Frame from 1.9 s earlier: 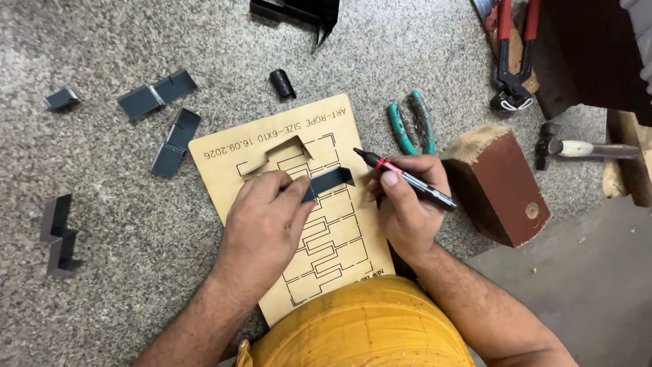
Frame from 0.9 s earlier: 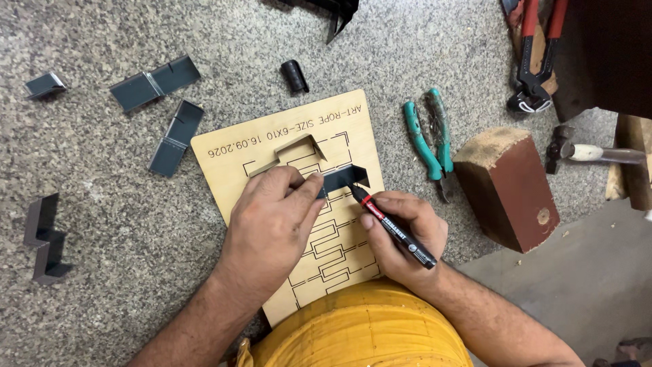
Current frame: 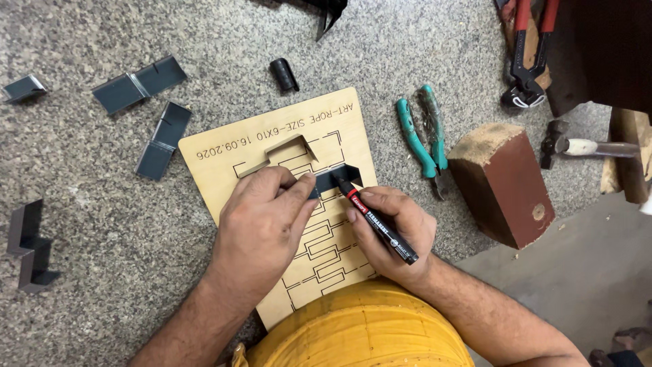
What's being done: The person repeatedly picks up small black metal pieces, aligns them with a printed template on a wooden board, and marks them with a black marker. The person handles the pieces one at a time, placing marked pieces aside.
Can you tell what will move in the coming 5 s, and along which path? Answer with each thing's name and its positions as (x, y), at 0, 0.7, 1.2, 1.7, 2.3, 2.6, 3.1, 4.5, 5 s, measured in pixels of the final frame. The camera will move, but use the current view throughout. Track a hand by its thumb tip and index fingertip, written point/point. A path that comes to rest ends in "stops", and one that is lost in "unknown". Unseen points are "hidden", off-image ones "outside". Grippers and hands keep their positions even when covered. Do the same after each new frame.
black permanent marker: (377, 221) (374, 224) (397, 237) (405, 228) (403, 223) (406, 222) (406, 222) (410, 214) (407, 209)
bent black metal strip: (326, 180) (325, 182) (324, 185) (350, 194) (356, 178) (356, 178) (357, 178) (350, 187) (283, 212)
left hand: (315, 203)/(314, 178) (315, 206)/(313, 179) (311, 205)/(313, 184) (333, 205)/(340, 187) (336, 178)/(346, 166) (336, 176)/(344, 167) (335, 176)/(344, 169) (328, 186)/(336, 179) (285, 217)/(275, 195)
right hand: (353, 213)/(371, 197) (348, 211)/(367, 199) (374, 229)/(390, 217) (380, 221)/(399, 210) (378, 214)/(395, 203) (379, 212)/(398, 203) (379, 210)/(399, 202) (387, 209)/(403, 199) (385, 206)/(398, 195)

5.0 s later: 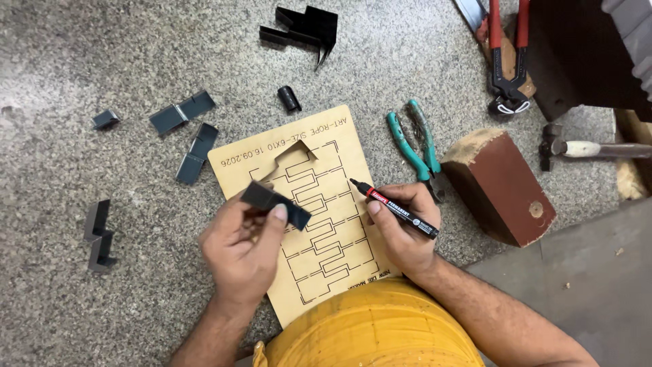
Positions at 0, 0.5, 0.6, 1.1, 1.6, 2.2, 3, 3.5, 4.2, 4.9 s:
black permanent marker: (395, 208) (395, 210) (394, 210) (396, 208) (396, 213) (395, 215) (389, 220) (390, 217) (404, 215) (378, 225)
bent black metal strip: (276, 205) (179, 156) (172, 131) stops
bent black metal strip: (285, 156) (285, 156) (285, 156) (311, 180) (323, 186) (341, 184) (342, 181) (343, 179) (339, 172) (323, 186)
left hand: (279, 211)/(271, 191) (203, 199)/(175, 177) (220, 208)/(195, 188) (309, 187)/(301, 180) (313, 184)/(325, 167) (328, 180)/(336, 170) (330, 181)/(336, 172) (330, 180)/(336, 172) (331, 176)/(330, 164) (317, 207)/(315, 184)
right hand: (375, 206)/(386, 195) (374, 208)/(386, 198) (375, 208)/(386, 198) (376, 207)/(388, 197) (376, 209)/(387, 198) (373, 207)/(387, 198) (363, 210)/(379, 200) (366, 207)/(384, 199) (383, 210)/(394, 199) (354, 219)/(370, 207)

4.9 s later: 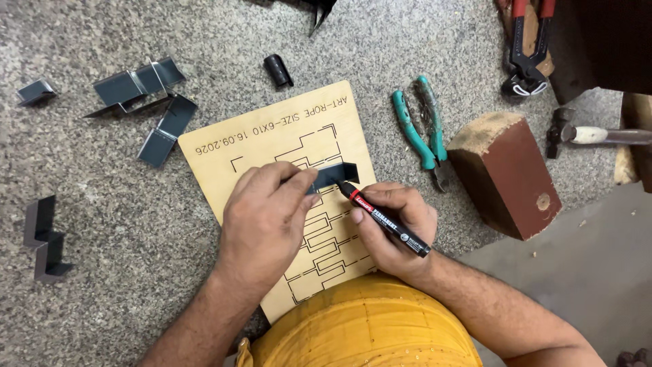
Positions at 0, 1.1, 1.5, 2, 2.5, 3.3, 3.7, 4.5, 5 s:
black permanent marker: (383, 218) (368, 208) (371, 212) (401, 217) (397, 214) (394, 202) (392, 194) (384, 209) (392, 263)
bent black metal strip: (324, 177) (324, 173) (322, 173) (299, 172) (142, 144) stops
bent black metal strip: hidden hidden hidden hidden hidden (303, 13) (266, 167) (264, 210) (324, 268)
bent black metal strip: hidden hidden hidden hidden hidden (298, 13) (265, 158) (258, 188) (315, 242)
left hand: (315, 199)/(313, 174) (315, 194)/(311, 172) (316, 193)/(312, 171) (292, 191)/(280, 172) (187, 144)/(123, 120) (268, 37)/(256, 37) (248, 211)/(235, 199) (238, 245)/(239, 244) (296, 293)/(291, 294)
right hand: (356, 211)/(374, 198) (345, 200)/(361, 186) (347, 204)/(362, 191) (377, 213)/(393, 200) (374, 212)/(387, 199) (373, 203)/(383, 188) (370, 197)/(379, 183) (363, 215)/(370, 203) (349, 275)/(373, 248)

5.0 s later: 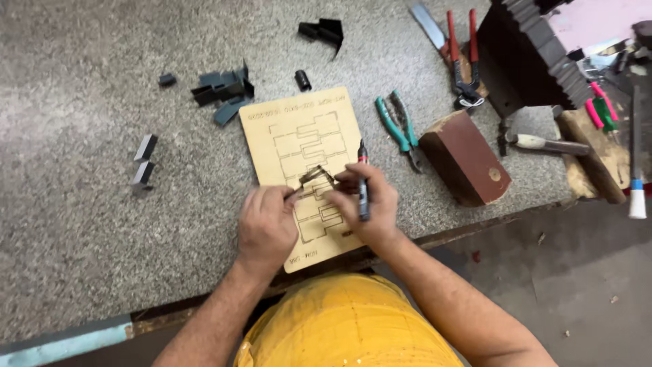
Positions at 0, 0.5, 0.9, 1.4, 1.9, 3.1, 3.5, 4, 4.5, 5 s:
black permanent marker: (363, 181) (352, 192) (367, 175) (392, 156) (389, 196) (359, 192) (358, 188) (357, 189) (374, 199) (384, 200)
bent black metal strip: (314, 177) (319, 186) (323, 185) (321, 170) (321, 164) (326, 160) (326, 158) (327, 159) (328, 162) (340, 141)
bent black metal strip: (310, 176) (308, 180) (269, 162) stops
left hand: (292, 196)/(288, 192) (301, 186)/(296, 185) (322, 202)/(302, 178) (318, 185)/(314, 164) (319, 180)/(315, 159) (321, 174)/(317, 157) (322, 173)/(318, 155) (322, 173)/(318, 154) (323, 175)/(319, 158) (329, 160)/(332, 139)
right hand: (332, 192)/(349, 167) (337, 197)/(339, 186) (345, 180)/(354, 165) (375, 156)/(381, 139) (375, 198)/(377, 188) (343, 189)/(354, 177) (342, 183)/(352, 173) (342, 184)/(350, 173) (357, 196)/(368, 184) (367, 199)/(377, 188)

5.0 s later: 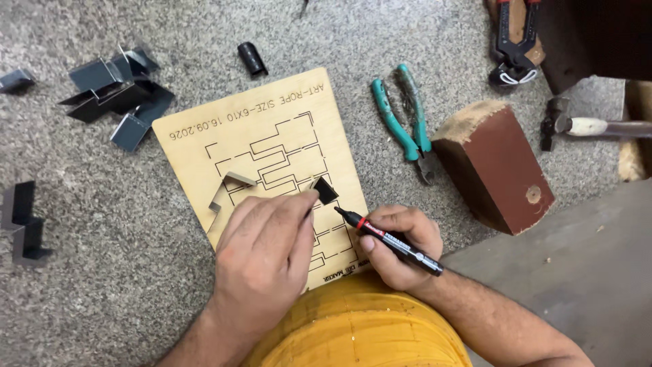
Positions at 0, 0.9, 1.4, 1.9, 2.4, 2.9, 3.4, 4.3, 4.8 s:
black permanent marker: (390, 242) (388, 237) (378, 234) (375, 234) (374, 232) (391, 230) stops
bent black metal strip: (321, 190) (322, 196) (325, 193) (327, 195) (328, 196) (328, 195) (249, 186) (134, 153) (134, 153)
bent black metal strip: (224, 188) (224, 188) (224, 188) (224, 188) (224, 188) (224, 188) (228, 190) (235, 195) (296, 210)
left hand: (307, 218)/(308, 196) (310, 198)/(323, 178) (311, 197)/(327, 170) (308, 194)/(325, 169) (308, 191)/(324, 170) (318, 198)/(326, 165) (240, 216)/(228, 212) (232, 232)/(220, 231) (296, 212)/(297, 200)
right hand: (367, 237)/(380, 224) (364, 229)/(381, 217) (352, 224)/(368, 211) (350, 220)/(368, 208) (350, 220)/(368, 208) (367, 221)/(386, 211) (370, 225)/(383, 215) stops

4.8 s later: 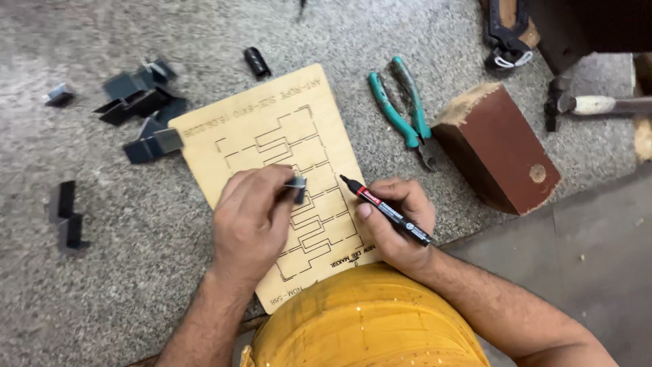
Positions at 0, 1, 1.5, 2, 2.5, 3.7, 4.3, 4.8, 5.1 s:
black permanent marker: (387, 211) (376, 214) (375, 215) (371, 219) (369, 217) (397, 224) (369, 218) (361, 216) (358, 212)
bent black metal strip: (294, 189) (326, 170) (326, 167) (326, 168) (326, 169) (308, 166) (314, 172) stops
left hand: (292, 188)/(290, 174) (312, 172)/(313, 163) (310, 172)/(313, 160) (312, 170)/(314, 161) (312, 171)/(314, 162) (290, 176)/(282, 164) (305, 197)/(303, 175) (307, 202)/(306, 180) (307, 201)/(307, 181)
right hand: (366, 206)/(380, 195) (352, 205)/(368, 192) (351, 207)/(367, 192) (348, 209)/(362, 196) (347, 205)/(362, 192) (375, 224)/(385, 201) (346, 214)/(359, 198) (339, 208)/(352, 193) (337, 207)/(348, 192)

